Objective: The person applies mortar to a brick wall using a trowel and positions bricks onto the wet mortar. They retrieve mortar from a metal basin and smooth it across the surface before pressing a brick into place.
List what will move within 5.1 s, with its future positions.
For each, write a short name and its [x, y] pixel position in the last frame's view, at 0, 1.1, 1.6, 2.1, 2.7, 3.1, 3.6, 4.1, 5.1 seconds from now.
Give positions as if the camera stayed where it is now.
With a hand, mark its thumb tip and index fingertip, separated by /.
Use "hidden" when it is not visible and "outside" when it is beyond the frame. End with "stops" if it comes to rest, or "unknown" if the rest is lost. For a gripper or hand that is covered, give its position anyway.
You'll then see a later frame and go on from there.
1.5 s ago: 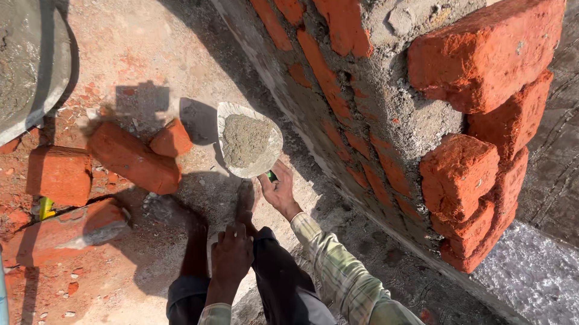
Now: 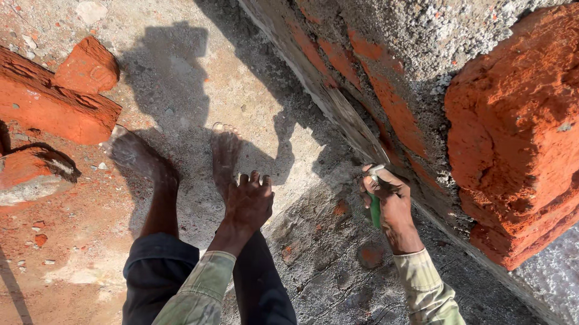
steel trowel with green handle: [360, 144] [358, 124] [358, 142] [364, 98] [372, 108] [333, 114] [402, 173] [363, 154] [370, 154]
left hand: [269, 194]/[264, 179] [270, 190]/[265, 174] [267, 189]/[260, 173] [268, 187]/[260, 173] [263, 189]/[254, 175] [262, 190]/[253, 176] [257, 190]/[251, 175] [258, 190]/[252, 174] [253, 190]/[246, 173]
right hand: [365, 176]/[363, 170] [354, 166]/[352, 161] [339, 183]/[342, 187] [353, 153]/[350, 144] [362, 157]/[360, 145] [326, 156]/[329, 156] [385, 207]/[386, 200] [357, 185]/[357, 186] [365, 189]/[364, 194]

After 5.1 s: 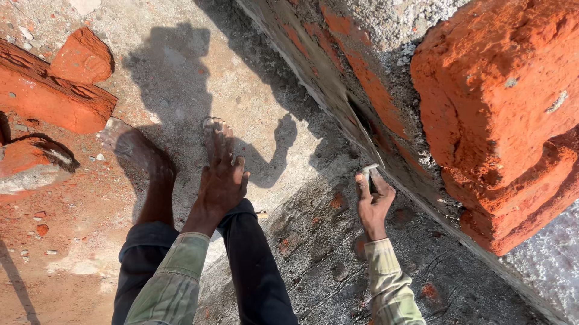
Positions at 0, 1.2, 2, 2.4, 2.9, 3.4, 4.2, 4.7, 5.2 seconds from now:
steel trowel with green handle: [364, 138] outside outside outside outside outside outside outside outside
left hand: [246, 174]/[240, 159] [166, 166]/[158, 155] [159, 126]/[153, 119] [154, 127]/[149, 118] [148, 129]/[146, 123] [128, 135]/[131, 130] [142, 137]/[143, 132] [157, 146]/[150, 135] [161, 142]/[154, 130]
right hand: [359, 174]/[358, 179] outside outside outside/[1, 57] outside outside outside [73, 13]/[78, 9] [174, 31]/[184, 30]

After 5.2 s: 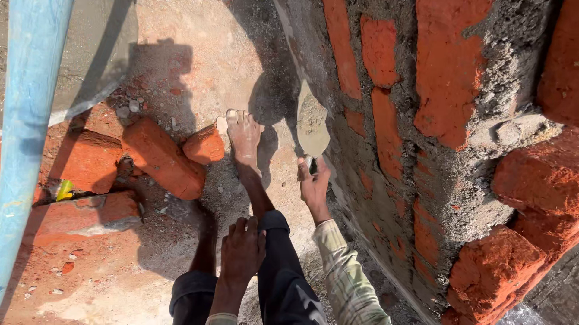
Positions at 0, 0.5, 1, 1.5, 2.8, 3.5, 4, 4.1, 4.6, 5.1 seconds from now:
steel trowel with green handle: [312, 126] [346, 133] [366, 148] [336, 168] [346, 144] [340, 168] [393, 205] [368, 191] [344, 155] [391, 221]
left hand: [263, 232]/[253, 219] [252, 231]/[243, 220] [251, 228]/[241, 217] [251, 231]/[241, 220] [236, 235]/[231, 225] [235, 236]/[226, 220] stops
right hand: [300, 158]/[303, 157] [337, 172]/[338, 166] [347, 192]/[348, 184] [317, 198]/[322, 194] [338, 187]/[336, 189] [338, 204]/[335, 207] [381, 240]/[379, 237] [364, 229]/[362, 226] [339, 193]/[340, 196] [376, 252]/[376, 245]

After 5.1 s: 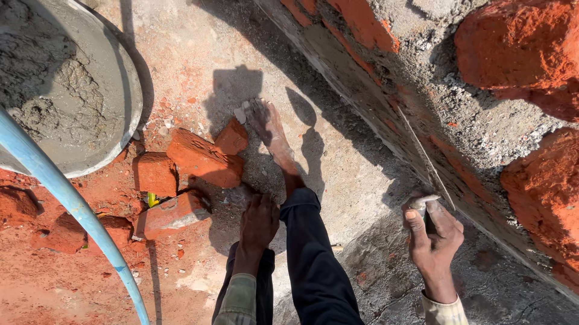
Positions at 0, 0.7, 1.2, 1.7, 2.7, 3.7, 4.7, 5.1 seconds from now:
steel trowel with green handle: [428, 165] [362, 95] [355, 91] [328, 84] [351, 85] [98, 78] [140, 91] [125, 101]
left hand: [276, 206]/[269, 195] [274, 200]/[266, 190] [274, 200]/[265, 190] [273, 204]/[264, 194] [286, 200]/[278, 191] [284, 200]/[274, 192] [236, 183]/[229, 176] [233, 183]/[228, 178]
right hand: [409, 205]/[414, 197] [354, 138]/[358, 149] [351, 131]/[361, 146] [327, 118]/[338, 127] [351, 126]/[361, 136] [132, 96]/[149, 89] [167, 83]/[162, 76] [154, 94]/[143, 88]

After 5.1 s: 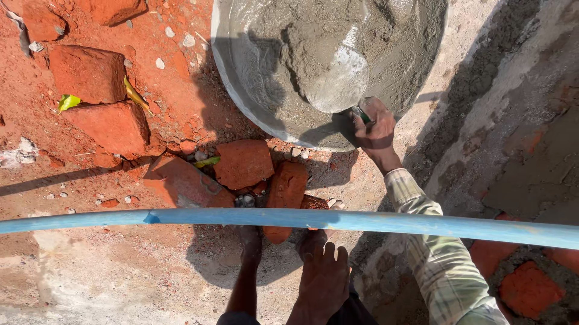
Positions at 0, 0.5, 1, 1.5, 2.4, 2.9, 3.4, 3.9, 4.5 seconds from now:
steel trowel with green handle: [333, 74] [346, 80] [381, 90] [401, 224] [445, 268] [466, 235] [458, 227] [489, 243] [523, 278]
left hand: [350, 274]/[340, 256] [355, 275]/[346, 257] [362, 278]/[357, 264] [362, 272]/[359, 253] [359, 275]/[357, 257] [352, 273]/[350, 257] [353, 275]/[352, 256] [348, 275]/[348, 257] [346, 273]/[348, 255]
right hand: [357, 116]/[362, 104] [354, 122]/[357, 118] [385, 145]/[387, 141] [391, 248]/[403, 239] [413, 278]/[413, 277] [435, 254]/[435, 250] [426, 238]/[427, 236] [452, 255]/[451, 251] [482, 299]/[478, 292]

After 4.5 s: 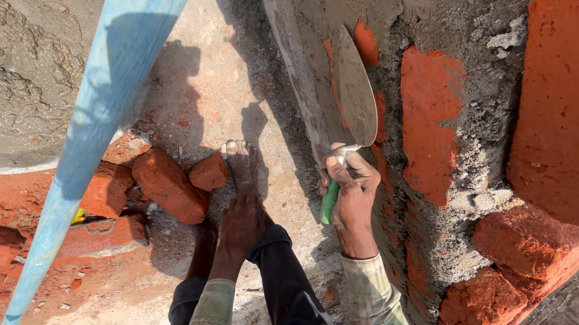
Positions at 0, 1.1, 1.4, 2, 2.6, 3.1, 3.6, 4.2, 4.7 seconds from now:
steel trowel with green handle: [356, 97] [353, 154] [384, 163] [340, 88] [402, 151] [458, 152] [344, 110] [159, 116] [97, 81]
left hand: [260, 212]/[255, 195] [261, 213]/[253, 202] [262, 213]/[254, 201] [260, 215]/[251, 200] [262, 215]/[253, 204] [266, 212]/[257, 203] [267, 214]/[257, 201] [261, 213]/[252, 202] [233, 209]/[221, 204]
right hand: [328, 157]/[329, 149] [332, 200]/[333, 192] [365, 215]/[365, 206] [313, 129]/[313, 126] [370, 201]/[368, 190] [367, 219]/[371, 191] [328, 168]/[332, 177] [210, 147]/[207, 132] [152, 100]/[144, 87]

